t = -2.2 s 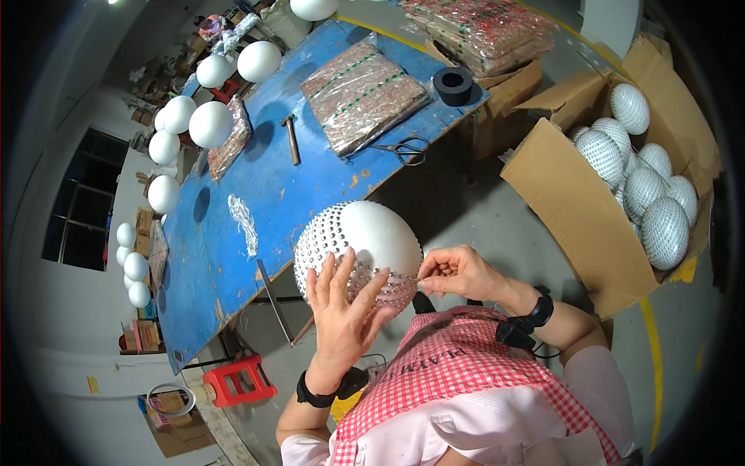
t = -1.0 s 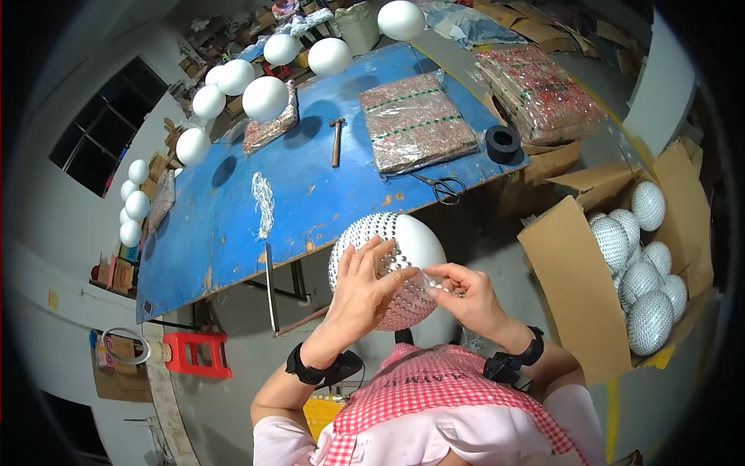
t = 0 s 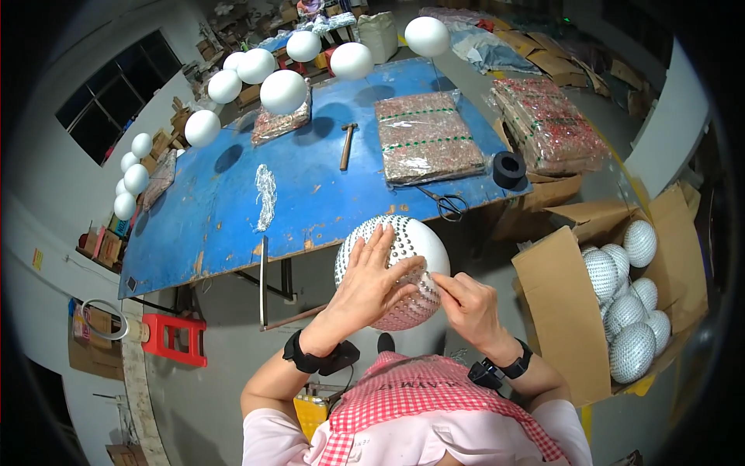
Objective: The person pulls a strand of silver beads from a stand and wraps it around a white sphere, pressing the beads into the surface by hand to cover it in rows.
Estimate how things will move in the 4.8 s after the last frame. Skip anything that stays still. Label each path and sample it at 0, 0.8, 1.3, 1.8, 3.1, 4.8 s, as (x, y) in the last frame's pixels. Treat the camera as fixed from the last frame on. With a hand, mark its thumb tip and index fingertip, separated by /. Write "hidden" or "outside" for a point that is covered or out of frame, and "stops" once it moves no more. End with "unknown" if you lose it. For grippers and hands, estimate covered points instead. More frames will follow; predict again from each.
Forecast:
white sphere with rows of silver beads: (392, 273) (394, 269) (395, 266) (397, 266) (401, 275) (407, 284)
strand of silver beads: (428, 276) (432, 270) (429, 266) (429, 260) (436, 262) (441, 283)
left hand: (414, 290)/(421, 257) (406, 271)/(419, 252) (418, 280)/(420, 242) (412, 270)/(418, 244) (419, 283)/(412, 247) (411, 314)/(416, 279)
right hand: (442, 292)/(435, 275) (447, 286)/(437, 270) (445, 284)/(436, 268) (444, 277)/(434, 262) (446, 280)/(441, 262) (452, 302)/(449, 283)

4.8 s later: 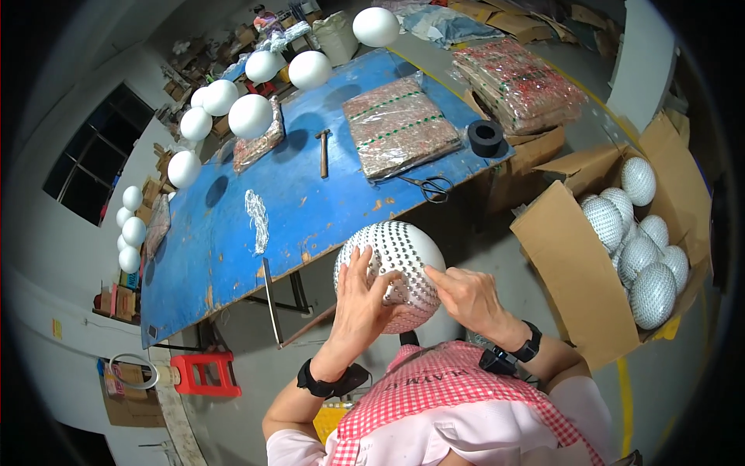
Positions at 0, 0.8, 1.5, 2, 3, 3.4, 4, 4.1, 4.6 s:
white sphere with rows of silver beads: (390, 277) (396, 281) (391, 284) (383, 280) (380, 277) (380, 275) (374, 270) stops
strand of silver beads: (424, 269) (423, 273) (417, 266) (415, 268) (410, 264) (410, 257) (404, 248) (403, 248) (415, 251)
left hand: (402, 306)/(396, 271) (399, 318)/(386, 274) (406, 316)/(375, 267) (383, 294)/(370, 270) (384, 297)/(354, 255) (387, 294)/(353, 240) (381, 268)/(372, 235) (391, 270)/(389, 238) (406, 279)/(409, 248)
right hand: (440, 286)/(431, 268) (442, 292)/(428, 274) (436, 284)/(422, 268) (435, 285)/(421, 270) (432, 283)/(414, 264) (431, 277)/(414, 259) (424, 267)/(410, 250) (420, 264)/(408, 250) (416, 253)/(419, 256)

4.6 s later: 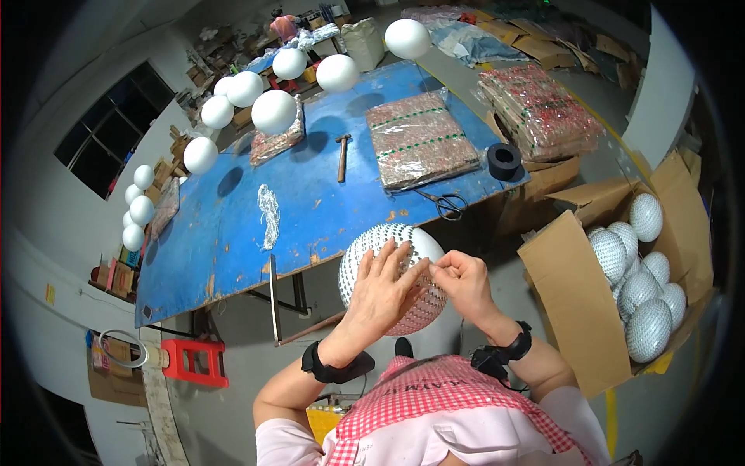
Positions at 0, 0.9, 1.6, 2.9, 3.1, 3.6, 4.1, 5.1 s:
strand of silver beads: (431, 264) (435, 282) (436, 282) (449, 291) (445, 292) (439, 282) (436, 273) (447, 278)
left hand: (419, 291)/(426, 261) (419, 303)/(431, 278) (416, 304)/(430, 278) (422, 307)/(435, 282) (420, 305)/(434, 281) (405, 287)/(419, 262) (408, 287)/(428, 265) (412, 269)/(427, 251)
right hand: (432, 267)/(434, 270) (442, 287)/(443, 283) (440, 287)/(442, 280) (456, 296)/(459, 297) (451, 296)/(455, 307) (444, 282)/(450, 292) (442, 275)/(449, 286) (451, 280)/(452, 289)

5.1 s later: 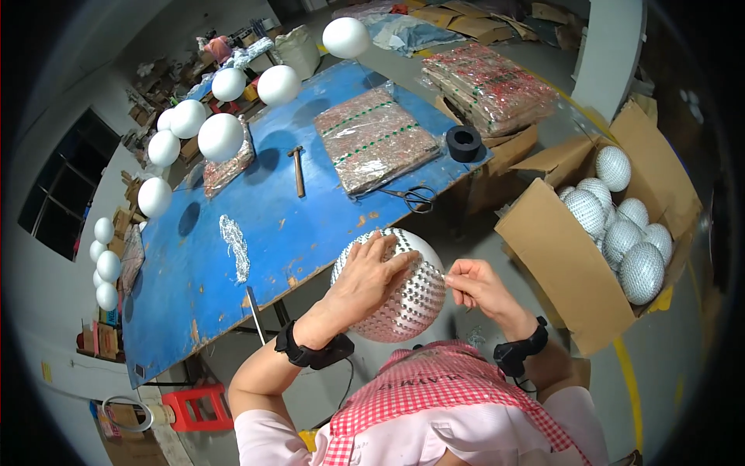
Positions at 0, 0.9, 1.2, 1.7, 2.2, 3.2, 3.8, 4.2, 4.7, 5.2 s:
white sphere with rows of silver beads: (389, 284) (402, 276) (402, 274) (403, 277) (407, 276) (406, 280) (409, 283) (404, 283) (407, 287) (403, 291)
strand of silver beads: (441, 276) (439, 280) (436, 279) (435, 281) (439, 283) (437, 287) (445, 288) (445, 289) (432, 297) (440, 297)
left hand: (404, 276)/(415, 254) (418, 295)/(432, 268) (415, 296)/(431, 269) (416, 301)/(430, 270) (426, 297)/(435, 269) (421, 307)/(435, 274) (429, 316)/(435, 266) (434, 325)/(445, 277) (414, 321)/(422, 283) (423, 326)/(430, 279)
right hand: (447, 277)/(449, 287) (442, 280)/(446, 289) (441, 281)/(446, 289) (437, 280)/(443, 286) (443, 284)/(450, 292) (443, 287)/(450, 298) (446, 290)/(442, 295) (445, 293)/(448, 297) (439, 296)/(451, 302) (445, 296)/(454, 301)

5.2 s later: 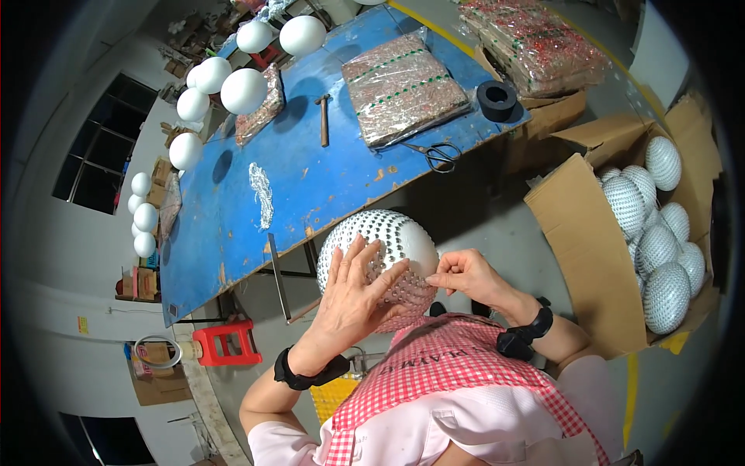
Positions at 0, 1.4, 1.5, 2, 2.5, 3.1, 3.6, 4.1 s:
white sphere with rows of silver beads: (378, 270) (374, 271) (373, 271) (374, 267) (376, 264) (379, 262) (371, 264) (362, 267)
strand of silver beads: (424, 280) (421, 277) (419, 277) (419, 268) (417, 262) (416, 260) (427, 257) (427, 254)
left hand: (397, 309)/(406, 262) (376, 303)/(370, 254) (377, 304)/(367, 250) (377, 300)/(354, 241) (390, 296)/(385, 247) (394, 295)/(394, 240) (395, 291)/(394, 240) (381, 288)/(378, 235)
right hand: (429, 280)/(439, 286) (426, 277)/(436, 279) (424, 276)/(435, 277) (423, 268)/(435, 269) (420, 263)/(438, 270) (419, 259)/(434, 269) (430, 256)/(439, 265) (428, 255)/(438, 260)

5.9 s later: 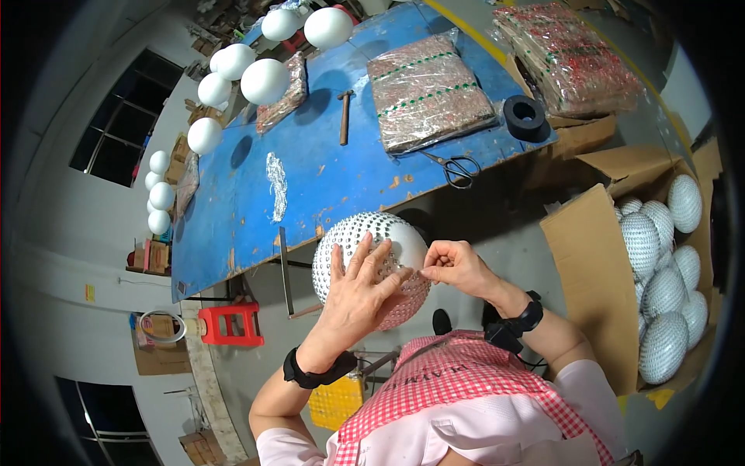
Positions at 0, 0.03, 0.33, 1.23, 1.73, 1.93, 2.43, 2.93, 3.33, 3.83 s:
white sphere with rows of silver beads: (371, 271) (372, 271) (379, 273) (383, 277) (386, 286) (387, 286) (384, 285) (384, 286) (383, 288) (385, 292)
strand of silver beads: (418, 271) (418, 271) (419, 271) (421, 274) (426, 276) (430, 274) (426, 276) (432, 286) (436, 289) (434, 293)
left hand: (390, 291)/(408, 268) (392, 293)/(409, 269) (386, 285)/(408, 265) (403, 295)/(400, 252) (409, 304)/(419, 272) (411, 304)/(421, 274) (409, 306)/(412, 270) (411, 311)/(417, 271) (420, 319)/(425, 275) (411, 314)/(422, 283)
right hand: (422, 275)/(427, 272) (424, 276)/(428, 273) (426, 278)/(428, 272) (440, 288)/(427, 276) (433, 281)/(433, 275) (435, 276)/(436, 275) (430, 276)/(440, 288) (435, 282)/(441, 293) (430, 287)/(431, 295) (432, 294)/(437, 303)

